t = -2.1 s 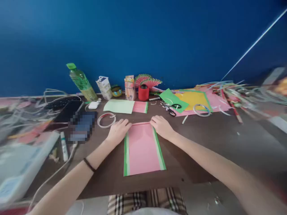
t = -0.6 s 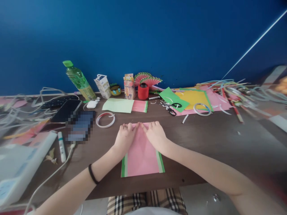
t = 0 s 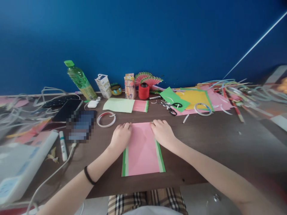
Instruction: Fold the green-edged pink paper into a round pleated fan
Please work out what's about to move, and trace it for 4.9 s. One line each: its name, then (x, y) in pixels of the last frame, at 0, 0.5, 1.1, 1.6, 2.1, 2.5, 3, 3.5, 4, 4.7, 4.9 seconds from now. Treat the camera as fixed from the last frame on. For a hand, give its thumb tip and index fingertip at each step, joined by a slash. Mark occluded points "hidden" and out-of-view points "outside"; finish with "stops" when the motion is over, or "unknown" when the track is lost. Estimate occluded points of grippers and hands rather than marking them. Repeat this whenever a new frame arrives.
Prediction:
green-edged pink paper: (143, 148) (141, 149) (145, 152) (145, 144) (140, 115) (141, 124) stops
left hand: (126, 129)/(130, 125) (132, 126)/(131, 126) (132, 126)/(134, 128) (131, 121)/(132, 122) (127, 133)/(132, 132) (133, 141)/(131, 144) (132, 137)/(133, 139) (132, 138)/(132, 140) (131, 139)/(133, 138) (130, 139)/(143, 140) (129, 139)/(143, 140)
right hand: (154, 128)/(151, 126) (150, 124)/(150, 124) (150, 124)/(148, 124) (152, 118)/(149, 120) (162, 127)/(157, 127) (154, 139)/(153, 140) (154, 135)/(154, 136) (154, 136)/(157, 137) (154, 136)/(156, 137) (154, 136)/(146, 136) (155, 136)/(145, 139)

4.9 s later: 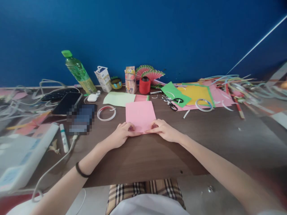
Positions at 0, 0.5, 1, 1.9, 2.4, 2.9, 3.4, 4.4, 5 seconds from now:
green-edged pink paper: (140, 118) (141, 118) (141, 118) (142, 117) (141, 135) stops
left hand: (129, 133)/(143, 134) (129, 134)/(142, 134) (128, 136)/(132, 135) (121, 93)/(123, 95) (126, 116)/(127, 117) (126, 115)/(127, 117) (123, 117)/(126, 119) (129, 124)/(136, 117) (128, 123)/(131, 117)
right hand: (155, 130)/(145, 133) (157, 131)/(145, 135) (157, 134)/(156, 134) (158, 93)/(157, 93) (151, 115)/(150, 115) (154, 114)/(151, 116) (153, 116)/(151, 118) (149, 121)/(141, 115) (153, 121)/(149, 117)

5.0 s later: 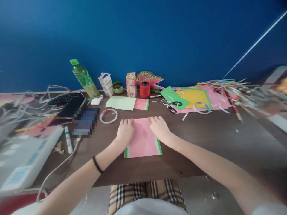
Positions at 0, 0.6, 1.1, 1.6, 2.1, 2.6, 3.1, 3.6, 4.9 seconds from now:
green-edged pink paper: (143, 137) (142, 137) (143, 140) (145, 135) (139, 99) (139, 118) stops
left hand: (129, 125)/(132, 120) (132, 123)/(133, 122) (131, 122)/(133, 122) (132, 117)/(135, 119) (129, 118)/(134, 116) (131, 130)/(132, 132) (131, 130)/(131, 130) stops
right hand: (153, 123)/(149, 120) (149, 119)/(149, 119) (149, 120)/(147, 120) (151, 114)/(150, 116) (161, 111)/(156, 111) (151, 128)/(150, 131) (152, 128)/(152, 129) (152, 129)/(152, 128) (152, 131)/(152, 129)

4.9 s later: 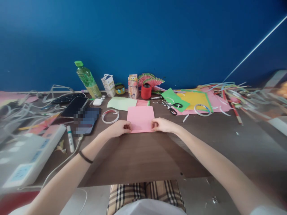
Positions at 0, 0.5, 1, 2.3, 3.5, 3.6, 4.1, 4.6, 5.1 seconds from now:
green-edged pink paper: (141, 119) (141, 119) (141, 119) (141, 119) (143, 120) (146, 126) (145, 138) stops
left hand: (131, 132)/(130, 132) (130, 132)/(129, 132) (130, 130)/(138, 130) (127, 132)/(139, 133) (128, 104)/(130, 106) (130, 106)/(131, 107) (131, 121)/(132, 122) stops
right hand: (153, 131)/(153, 129) (153, 131)/(152, 130) (152, 130)/(149, 129) (153, 130)/(146, 133) (162, 103)/(158, 104) (160, 103)/(157, 104) (153, 120)/(151, 121) (155, 120)/(152, 122) (157, 121)/(154, 123)

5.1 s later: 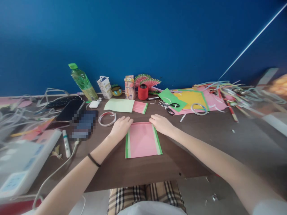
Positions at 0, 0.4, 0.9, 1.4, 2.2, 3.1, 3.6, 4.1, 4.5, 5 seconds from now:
green-edged pink paper: (143, 139) (142, 140) (143, 140) (143, 140) (142, 141) (141, 144) (143, 143) (144, 137) (143, 112) (141, 117)
left hand: (127, 124)/(130, 125) (128, 127)/(129, 129) (126, 129)/(128, 130) (132, 128)/(137, 124) (134, 125)/(134, 126) (133, 125)/(134, 126) (133, 125)/(133, 127) (130, 122)/(131, 124) (125, 112)/(131, 110) (127, 128)/(130, 128)
right hand: (155, 122)/(152, 124) (153, 125)/(152, 126) (154, 127)/(152, 128) (151, 128)/(143, 123) (149, 123)/(148, 123) (145, 125)/(143, 124) (147, 124)/(146, 125) (149, 120)/(148, 120) (157, 107)/(152, 106) (152, 128)/(152, 129)

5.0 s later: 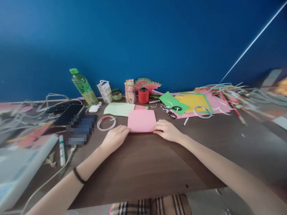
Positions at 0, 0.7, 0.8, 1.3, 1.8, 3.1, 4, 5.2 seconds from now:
left hand: (127, 133)/(130, 133) (133, 131)/(132, 132) (132, 132)/(132, 133) (134, 131)/(132, 132) (133, 128)/(131, 130) (132, 132)/(131, 132) (133, 132)/(132, 132) (130, 131)/(140, 134)
right hand: (153, 132)/(153, 134) (153, 130)/(155, 130) (153, 130)/(155, 130) (153, 129)/(154, 130) (153, 128)/(154, 128) (153, 130)/(154, 130) (153, 130)/(154, 129) (154, 130)/(147, 133)

